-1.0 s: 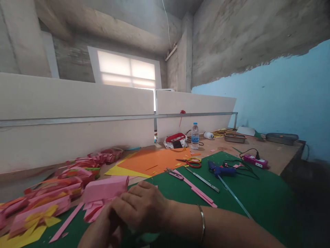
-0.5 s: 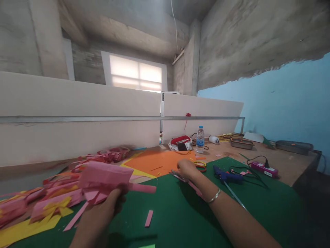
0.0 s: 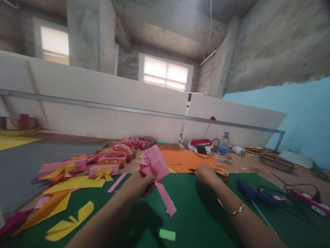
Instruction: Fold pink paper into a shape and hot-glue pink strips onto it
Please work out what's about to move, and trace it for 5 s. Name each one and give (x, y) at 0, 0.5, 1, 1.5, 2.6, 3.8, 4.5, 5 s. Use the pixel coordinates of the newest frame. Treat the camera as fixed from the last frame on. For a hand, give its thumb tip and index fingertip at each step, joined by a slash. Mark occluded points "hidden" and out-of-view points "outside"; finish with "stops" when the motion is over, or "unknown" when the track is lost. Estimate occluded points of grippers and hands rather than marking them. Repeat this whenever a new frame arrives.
folded pink paper craft: (155, 165) (158, 168) (155, 164) (157, 164) (161, 168) hidden (156, 168) (161, 171)
metal thread snips: (193, 171) (177, 169) (180, 174) (167, 191) (165, 204) (182, 192) stops
blue hot glue gun: (255, 195) (255, 195) (255, 195) (255, 195) (255, 195) (255, 195) (245, 178) (202, 210)
right hand: (196, 175)/(197, 171) (169, 179)/(173, 176) (180, 179)/(179, 178) (170, 185)/(170, 200) (166, 203)/(169, 213) (180, 172)/(181, 177) (255, 190)/(244, 180) (203, 231)/(199, 222)

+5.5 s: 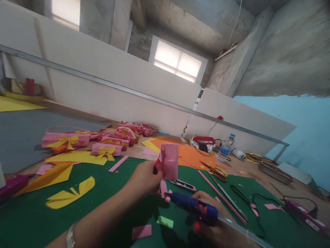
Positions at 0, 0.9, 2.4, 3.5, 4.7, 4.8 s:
folded pink paper craft: (168, 162) (169, 162) (176, 171) (173, 169) (172, 174) (173, 174)
blue hot glue gun: (196, 207) (195, 209) (246, 196) stops
left hand: (161, 175)/(162, 177) (161, 175)/(163, 177) (177, 186)/(175, 188) (172, 194)/(174, 196) (170, 192)/(172, 189) (169, 192)/(172, 189)
right hand: (191, 225)/(193, 216) (192, 227)/(195, 221) (175, 189)/(175, 174) (173, 189)/(170, 189) (170, 206)/(175, 194) (170, 200)/(177, 194)

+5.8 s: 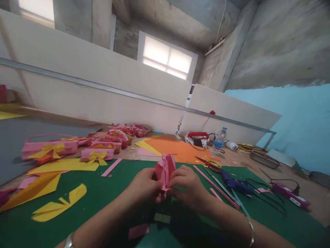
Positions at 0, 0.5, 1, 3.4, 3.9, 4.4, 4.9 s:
folded pink paper craft: (166, 171) (166, 167) (166, 167) (152, 155) (154, 153) (155, 156) (156, 159)
left hand: (166, 188)/(168, 186) (169, 180)/(169, 180) (171, 182)/(169, 180) (159, 168)/(158, 167) (157, 164)/(158, 162) (160, 168)/(161, 165) (160, 170)/(162, 168)
right hand: (165, 192)/(167, 191) (166, 186)/(167, 184) (166, 184)/(166, 186) (159, 166)/(165, 169) (166, 169)/(162, 167) (164, 168)/(160, 171) (161, 173)/(156, 172)

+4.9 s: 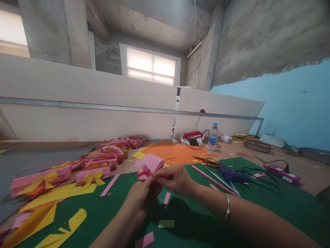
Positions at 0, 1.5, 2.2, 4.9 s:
folded pink paper craft: (151, 167) (153, 168) (146, 157) (153, 190)
blue hot glue gun: (233, 175) (233, 175) (233, 175) (226, 170)
long pink paper strip: (212, 180) (212, 180) (212, 180) (184, 189)
left hand: (157, 176)/(159, 174) (158, 181)/(158, 178) (151, 171)/(150, 168) (184, 194)/(184, 196)
right hand: (157, 179)/(153, 180) (160, 185)/(156, 187) (160, 172)/(166, 168) (228, 170)/(221, 168)

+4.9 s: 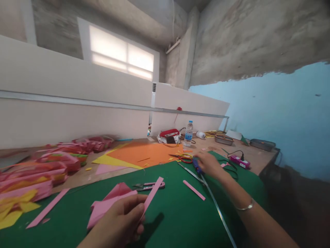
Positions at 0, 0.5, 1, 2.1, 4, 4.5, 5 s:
blue hot glue gun: (197, 166) (206, 158) (217, 188) (183, 203) (161, 213) (162, 209) (137, 225)
long pink paper strip: (152, 195) (153, 200) (155, 205) (152, 213) (134, 236) outside outside
left hand: (151, 202)/(152, 204) (139, 223)/(152, 209) (143, 221)/(142, 237) (146, 232)/outside (134, 240)/(140, 240) unknown
right hand: (199, 166)/(194, 164) (208, 166)/(204, 159) (217, 202)/(204, 190) (192, 214)/(193, 214) (178, 222)/(178, 218) (178, 218)/(179, 215) (157, 231)/(153, 225)

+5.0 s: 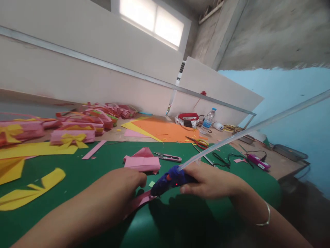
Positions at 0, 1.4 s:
blue hot glue gun: (171, 180) (156, 187)
left hand: (148, 195)/(140, 205) (122, 203)/(124, 210)
right hand: (181, 191)/(176, 185) (168, 200)/(162, 195)

